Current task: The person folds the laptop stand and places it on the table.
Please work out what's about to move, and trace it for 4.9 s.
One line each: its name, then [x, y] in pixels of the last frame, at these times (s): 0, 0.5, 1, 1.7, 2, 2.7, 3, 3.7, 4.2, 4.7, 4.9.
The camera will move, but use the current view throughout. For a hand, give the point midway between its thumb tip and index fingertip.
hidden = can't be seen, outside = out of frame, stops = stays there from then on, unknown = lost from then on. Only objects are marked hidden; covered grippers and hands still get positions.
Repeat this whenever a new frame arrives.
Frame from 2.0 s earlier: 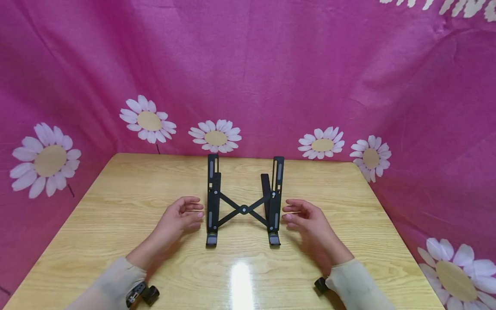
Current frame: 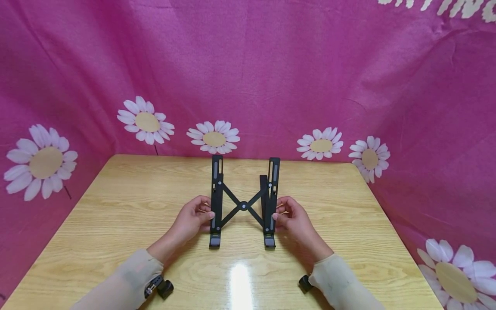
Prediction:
black folding laptop stand: [244, 205] [243, 204] [242, 202] [243, 200] [243, 199] [246, 199] [247, 199] [248, 198] stops
left hand: [219, 207] [220, 207] [221, 207] [224, 206] [226, 206] [232, 206] [233, 206] [239, 206] [241, 206] [244, 206] [246, 206]
right hand: [276, 208] [274, 208] [271, 207] [269, 206] [267, 206] [267, 206] [267, 207] [265, 205] stops

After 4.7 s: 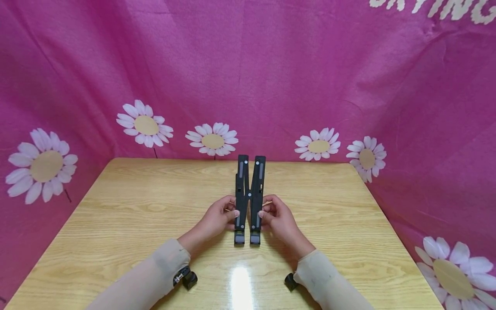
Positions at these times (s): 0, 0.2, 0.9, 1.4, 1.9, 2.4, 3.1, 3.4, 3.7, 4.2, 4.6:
black folding laptop stand: [250, 198] [250, 198] [251, 198] [251, 198] [251, 197] [250, 197] [251, 198] [254, 198] [258, 198] stops
left hand: [243, 206] [245, 206] [248, 206] [248, 205] [248, 212] [246, 227] [248, 230] stops
right hand: [262, 205] [262, 205] [261, 204] [261, 204] [261, 205] [273, 175] [261, 160] [264, 161] [270, 162] [278, 163] [277, 163]

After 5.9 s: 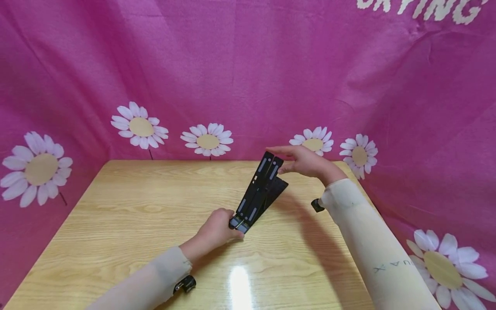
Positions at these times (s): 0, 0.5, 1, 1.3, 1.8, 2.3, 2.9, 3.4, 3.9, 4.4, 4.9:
left hand: [244, 228] [242, 225] [235, 217] [233, 222] [230, 214] [224, 210] [221, 207] [239, 191] [259, 177] [269, 170] [272, 170]
right hand: [274, 160] [276, 162] [276, 163] [274, 163] [276, 165] [273, 167] [272, 168] [282, 174] [288, 190] [292, 199] [290, 200]

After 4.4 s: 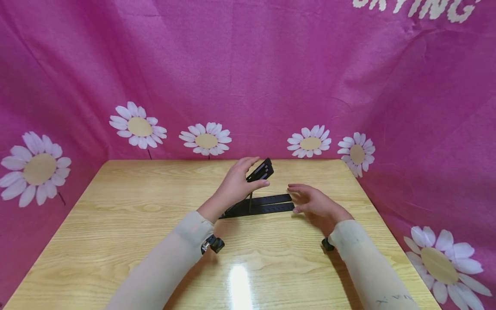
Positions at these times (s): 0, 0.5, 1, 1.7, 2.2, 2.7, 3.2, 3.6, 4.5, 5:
right hand: [291, 197] [288, 199] [287, 199] [288, 203] [288, 207] [288, 209] [286, 213] [286, 214] [283, 218] [281, 218]

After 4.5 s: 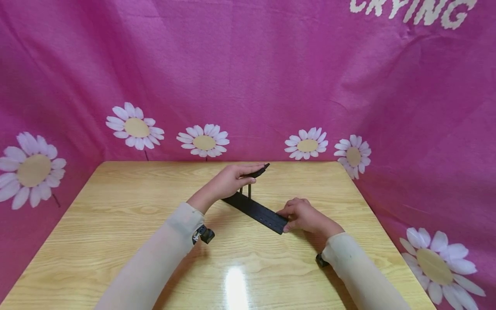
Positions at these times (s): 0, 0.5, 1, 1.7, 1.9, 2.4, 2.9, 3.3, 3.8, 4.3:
black folding laptop stand: [249, 197] [248, 198] [248, 200] [245, 201] [244, 201] [242, 201] [241, 201] stops
left hand: [263, 172] [263, 172] [260, 172] [252, 173] [250, 173] [246, 173] [243, 172] [239, 170] [236, 169] [235, 171]
right hand: [281, 219] [279, 220] [275, 222] [268, 226] [266, 226] [262, 225] [258, 227] [255, 226] stops

